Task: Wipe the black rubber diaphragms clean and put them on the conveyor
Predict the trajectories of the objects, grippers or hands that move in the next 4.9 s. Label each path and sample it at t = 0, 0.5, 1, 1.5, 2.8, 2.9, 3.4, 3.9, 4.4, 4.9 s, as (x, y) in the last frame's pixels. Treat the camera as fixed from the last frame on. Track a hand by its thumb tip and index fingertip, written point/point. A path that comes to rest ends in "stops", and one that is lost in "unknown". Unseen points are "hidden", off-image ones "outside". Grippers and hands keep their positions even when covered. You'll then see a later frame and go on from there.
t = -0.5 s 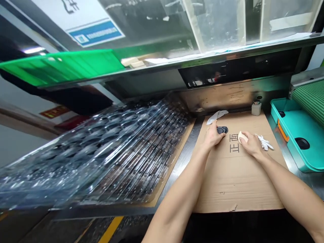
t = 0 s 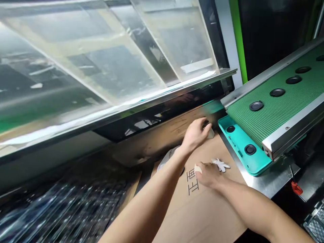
black rubber diaphragm: (257, 106) (239, 111) (181, 180) (194, 180) (197, 182) (194, 182) (177, 179) (187, 175) (186, 178) (175, 189)
cream wiping sponge: (198, 169) (199, 174) (201, 178) hidden hidden hidden (196, 178) (185, 170) (197, 163) (202, 162)
small twisted white cloth: (221, 165) (221, 165) (207, 169) (190, 174) (193, 174) (190, 174) (222, 160) stops
left hand: (211, 126)/(207, 120) (243, 110)/(235, 111) (177, 175)/(187, 171) (185, 171)/(199, 173) (187, 171)/(202, 177) (187, 171)/(200, 176) (169, 174)/(181, 168) (179, 172)/(188, 165) (178, 175)/(188, 167) (184, 187)/(169, 177)
right hand: (198, 172)/(197, 167) (199, 173)/(200, 173) (212, 160)/(213, 159) (193, 173)/(195, 173) (195, 175)/(199, 176) (194, 173)/(196, 174) (196, 178)/(196, 169) (186, 183)/(185, 177) (198, 169)/(199, 166) (203, 166)/(203, 161)

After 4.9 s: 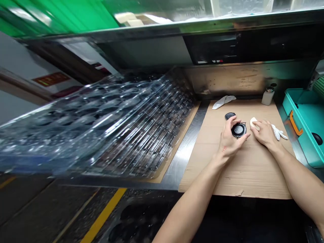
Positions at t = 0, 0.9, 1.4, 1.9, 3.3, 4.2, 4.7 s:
black rubber diaphragm: (238, 130) (223, 139) (215, 144) stops
black rubber diaphragm: (317, 138) (317, 138) (314, 143) (266, 116) (242, 126) (248, 132) (247, 130)
cream wiping sponge: (254, 124) (255, 125) hidden hidden (248, 133) stops
small twisted white cloth: (278, 133) (278, 133) (278, 133) (278, 133) (257, 121) (254, 128) (255, 127)
left hand: (247, 132)/(236, 117) (237, 127)/(233, 121) (308, 151)/(312, 146) (270, 120)/(264, 118) (237, 119)/(244, 120) (249, 122)/(254, 128) (246, 120)/(253, 128)

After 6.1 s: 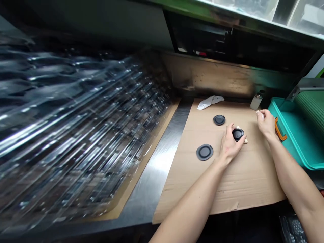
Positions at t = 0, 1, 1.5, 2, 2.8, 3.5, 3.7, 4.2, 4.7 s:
black rubber diaphragm: (238, 134) (243, 136) (237, 133) (240, 137) (241, 137) (229, 128) (231, 128) (233, 133) (233, 131)
cream wiping sponge: (245, 140) (245, 140) (245, 140) (245, 140) (245, 140) (245, 140) (248, 136) (240, 131) (236, 134)
small twisted white cloth: (260, 113) (261, 95) (247, 132) (247, 133) (250, 134) (258, 129) (271, 138) stops
left hand: (245, 136)/(235, 122) (251, 137)/(241, 126) (231, 123)/(239, 129) (237, 124)/(243, 135) (241, 129)/(245, 136) (222, 124)/(236, 125) (223, 123)/(236, 124) (233, 126)/(240, 122) (226, 124)/(233, 121)
right hand: (259, 112)/(258, 112) (262, 96)/(262, 95) (243, 130)/(242, 130) (244, 131)/(244, 135) (246, 133)/(244, 137) (251, 129)/(256, 128) (244, 139)/(248, 133) (237, 132)/(236, 130) (232, 135)/(231, 131)

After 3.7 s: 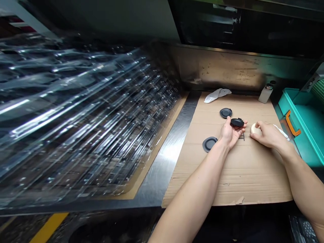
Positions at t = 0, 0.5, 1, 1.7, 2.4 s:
black rubber diaphragm: (237, 122) (240, 127) (241, 125) (239, 124) (242, 126)
cream wiping sponge: (255, 129) (247, 122) (243, 126) (253, 129) (259, 122)
left hand: (229, 116)/(242, 118) (240, 119)/(247, 116) (232, 118)/(240, 115) (232, 116)/(242, 118) (234, 118)/(243, 117)
right hand: (251, 134)/(256, 128) (243, 126)/(242, 124) (239, 129)/(237, 125) (244, 134)/(242, 123) (249, 125)/(247, 116)

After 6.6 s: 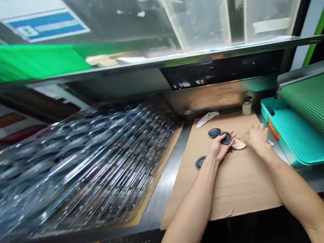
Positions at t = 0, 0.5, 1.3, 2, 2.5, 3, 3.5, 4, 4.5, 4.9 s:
black rubber diaphragm: (226, 138) (233, 140) (229, 136) (235, 140) (235, 140) (235, 142) (230, 140) (224, 135) (228, 135) (227, 137)
cream wiping sponge: (238, 144) (238, 144) (238, 144) (238, 144) (238, 144) (238, 144) (238, 144) (235, 131) (222, 139) (224, 141)
small twisted white cloth: (269, 142) (232, 133) (233, 130) (232, 137) (232, 137) (232, 138) (240, 139) (249, 141) stops
left hand: (226, 135)/(228, 131) (229, 132)/(235, 129) (217, 129)/(229, 129) (228, 130)/(237, 143) (230, 131)/(236, 144) (230, 131)/(236, 143) (223, 132)/(233, 136) (217, 132)/(226, 130) (222, 132)/(229, 130) (221, 133)/(229, 132)
right hand: (250, 133)/(249, 132) (235, 129)/(234, 129) (237, 129)/(236, 127) (234, 136)/(236, 139) (235, 136)/(235, 139) (234, 136)/(235, 138) (242, 133)/(242, 135) (235, 136)/(236, 130) (228, 142)/(226, 138) (233, 144)/(228, 141)

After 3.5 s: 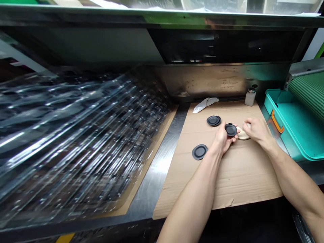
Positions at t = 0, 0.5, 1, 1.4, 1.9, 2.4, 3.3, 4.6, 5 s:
black rubber diaphragm: (230, 130) (224, 125) (229, 125) (227, 126) (228, 126) (220, 123) (234, 127) (221, 122) (229, 124)
cream wiping sponge: (242, 134) (240, 121) (226, 128) (229, 130) (228, 131) (238, 136) (238, 136) (241, 123) (234, 116)
small twisted white cloth: (250, 130) (262, 133) (262, 133) (262, 133) (262, 133) (254, 126) (242, 122) (261, 137) (261, 137)
left hand: (225, 121)/(236, 126) (218, 120)/(229, 119) (224, 121)/(233, 120) (222, 121)/(231, 121) (223, 121)/(232, 122) (213, 120)/(223, 115) (228, 122)/(236, 121) (214, 118)/(222, 115) (225, 120)/(233, 116)
right hand: (246, 125)/(244, 126) (238, 127)/(238, 120) (230, 131)/(228, 128) (235, 134)/(230, 131) (234, 135)/(228, 132) (249, 127)/(251, 123) (238, 127)/(237, 128) (237, 129)/(236, 126) (230, 128)/(226, 123)

